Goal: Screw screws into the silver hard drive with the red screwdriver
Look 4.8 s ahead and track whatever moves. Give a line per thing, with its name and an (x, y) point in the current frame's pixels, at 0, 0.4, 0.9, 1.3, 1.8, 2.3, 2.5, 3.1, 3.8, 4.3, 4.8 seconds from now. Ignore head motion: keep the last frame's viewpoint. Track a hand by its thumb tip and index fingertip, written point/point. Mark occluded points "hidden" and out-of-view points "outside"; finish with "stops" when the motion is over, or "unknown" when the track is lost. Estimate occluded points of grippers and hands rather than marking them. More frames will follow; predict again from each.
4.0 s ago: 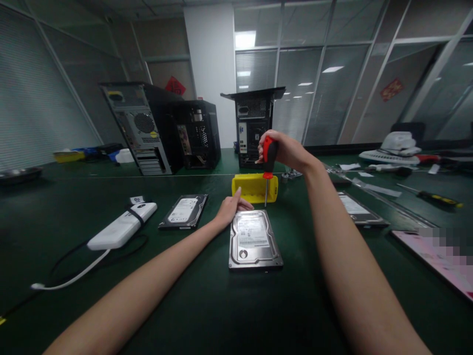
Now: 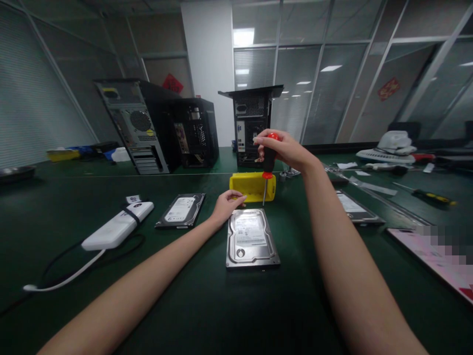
left hand: (231, 199)/(226, 200) (228, 205)/(226, 200) (225, 205)/(227, 200) (225, 202)/(225, 198) (224, 200)/(222, 196) (221, 203)/(224, 198) stops
right hand: (238, 144)/(241, 147) (243, 137)/(239, 145) (241, 140)/(239, 143) (242, 138)/(240, 144) (241, 139)/(242, 146) (241, 139)/(244, 146) (242, 139)/(243, 145) (240, 139)/(241, 145) (245, 131)/(243, 147) (244, 136)/(242, 146) (243, 138)/(242, 147)

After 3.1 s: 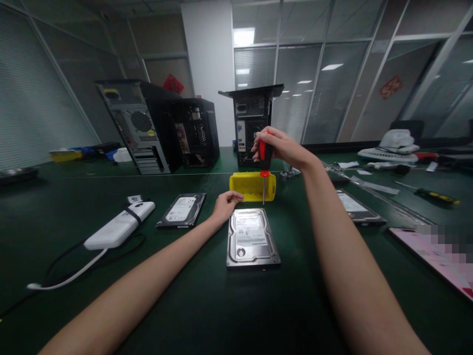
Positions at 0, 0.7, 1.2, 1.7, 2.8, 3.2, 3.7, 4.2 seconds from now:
right hand: (241, 138)/(242, 144) (245, 131)/(243, 147) (244, 135)/(243, 145) (243, 138)/(242, 146) (243, 137)/(245, 146) (247, 129)/(246, 145) (248, 134)/(243, 145) (243, 137)/(244, 145)

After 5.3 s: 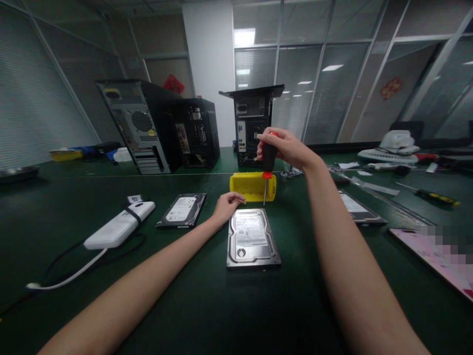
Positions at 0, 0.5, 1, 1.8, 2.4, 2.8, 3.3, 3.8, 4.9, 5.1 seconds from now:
right hand: (241, 139)/(248, 145) (247, 134)/(242, 145) (241, 136)/(240, 145) (241, 137)/(244, 146) (245, 135)/(242, 143) (247, 132)/(240, 143) (242, 137)/(241, 143) (248, 131)/(244, 144) stops

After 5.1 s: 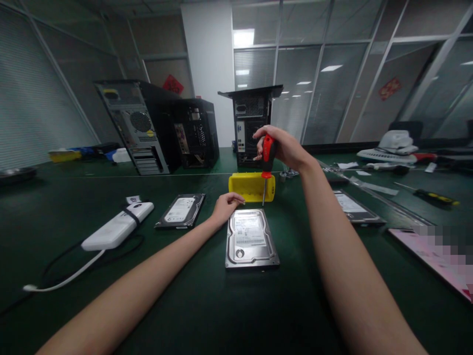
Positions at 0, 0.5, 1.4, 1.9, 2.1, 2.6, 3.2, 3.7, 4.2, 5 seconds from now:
right hand: (248, 130)/(240, 142) (245, 131)/(242, 145) (243, 125)/(241, 151) (241, 133)/(238, 142) (240, 133)/(240, 145) (245, 133)/(241, 144) (238, 140)/(237, 146) (241, 137)/(236, 139) (242, 138)/(241, 142) (238, 141)/(239, 145)

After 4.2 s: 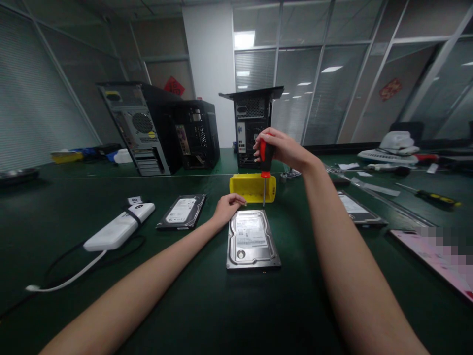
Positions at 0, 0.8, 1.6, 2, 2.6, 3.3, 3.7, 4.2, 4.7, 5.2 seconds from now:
left hand: (224, 206)/(229, 205) (224, 206)/(229, 205) (225, 206)/(229, 205) (225, 206)/(229, 205) (224, 205)/(229, 205) (213, 199)/(217, 197) (213, 200)/(217, 198) (214, 200)/(218, 198) (216, 201)/(220, 199) (217, 201)/(222, 200)
right hand: (243, 139)/(242, 143) (239, 142)/(240, 146) (238, 140)/(242, 147) (243, 129)/(241, 146) (241, 133)/(240, 147) (243, 135)/(243, 145) stops

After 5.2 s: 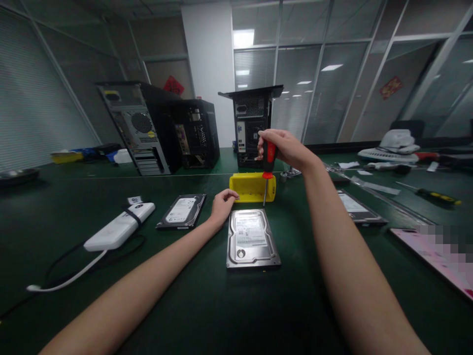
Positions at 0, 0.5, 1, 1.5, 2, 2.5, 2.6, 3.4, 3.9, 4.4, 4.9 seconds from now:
red and black screwdriver: (268, 172) (268, 171) (264, 172) (265, 172) (270, 167) (293, 183) (288, 194) (302, 237) (302, 246) stops
left hand: (217, 201)/(221, 200) (216, 200)/(221, 199) (217, 200)/(222, 199) (218, 202)/(223, 200) (220, 200)/(224, 200) (220, 201)/(225, 200) (220, 201)/(226, 200) (221, 200)/(227, 199) (211, 253)/(201, 216) (156, 233)/(152, 205) (159, 230)/(153, 203)
right hand: (242, 136)/(244, 147) (238, 136)/(244, 148) (241, 138)/(238, 148) (233, 141)/(241, 150) (248, 123)/(248, 142) (247, 152)/(249, 161) (241, 166)/(244, 174) (268, 216)/(270, 210) (268, 282)/(258, 227) (255, 278)/(251, 228) (251, 276)/(248, 228)

